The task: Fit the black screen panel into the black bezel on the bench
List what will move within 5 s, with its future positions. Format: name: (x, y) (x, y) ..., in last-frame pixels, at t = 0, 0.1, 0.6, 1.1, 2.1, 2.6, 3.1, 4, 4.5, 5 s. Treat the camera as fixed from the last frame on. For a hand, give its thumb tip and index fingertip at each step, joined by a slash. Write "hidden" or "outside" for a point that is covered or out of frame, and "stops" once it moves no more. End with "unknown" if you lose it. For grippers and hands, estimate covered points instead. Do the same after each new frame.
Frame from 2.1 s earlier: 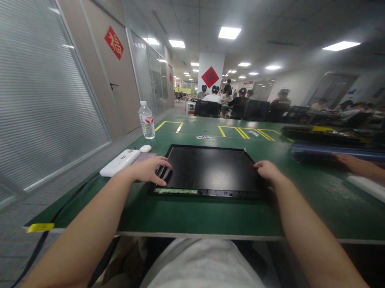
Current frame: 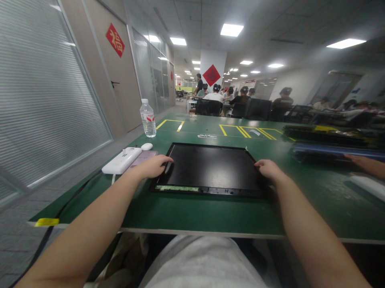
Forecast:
left hand: (164, 167)/(174, 163) (163, 167)/(174, 163) (162, 167)/(174, 161) (164, 165)/(174, 160) (168, 157)/(169, 147) (170, 157)/(169, 149) (172, 156)/(169, 149) (173, 153)/(170, 148) (172, 159)/(175, 153) (173, 159)/(173, 154)

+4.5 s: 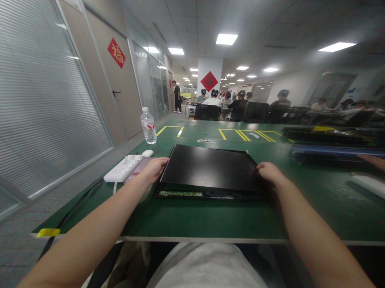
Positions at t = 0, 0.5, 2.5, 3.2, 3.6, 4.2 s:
black screen panel: (211, 167) (210, 167) hidden (277, 151) (275, 154) (273, 158)
left hand: (172, 165)/(175, 159) (173, 165)/(174, 160) (178, 170)/(178, 165) (180, 176)/(179, 170) stops

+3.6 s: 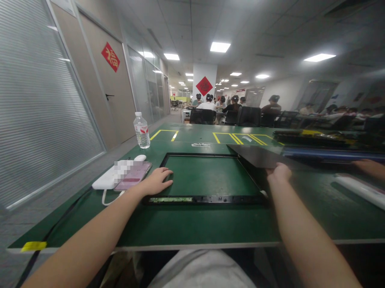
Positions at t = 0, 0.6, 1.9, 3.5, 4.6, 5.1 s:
black screen panel: (266, 158) (264, 161) (263, 161) (207, 161) (201, 166) (202, 169)
left hand: (173, 181)/(173, 174) (174, 182)/(174, 176) (173, 181)/(173, 174) (161, 163)/(163, 158) unknown
right hand: (274, 164)/(280, 161) (273, 169)/(279, 167) (270, 170)/(276, 167) (250, 160)/(248, 161) (248, 166)/(248, 163) (249, 167)/(250, 165)

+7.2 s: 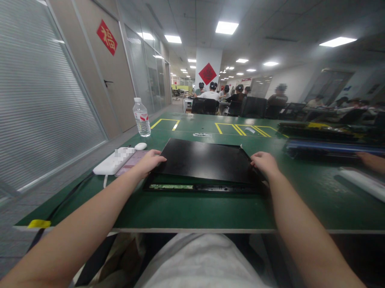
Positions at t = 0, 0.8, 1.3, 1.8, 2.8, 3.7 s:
left hand: (168, 160)/(164, 155) (169, 160)/(166, 155) (170, 159)/(166, 153) (169, 160)/(166, 154) (168, 159)/(165, 157) (167, 165)/(163, 165)

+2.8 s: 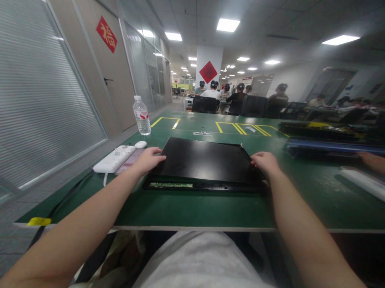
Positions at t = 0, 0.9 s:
left hand: (168, 158)/(165, 155) (167, 163)/(163, 164)

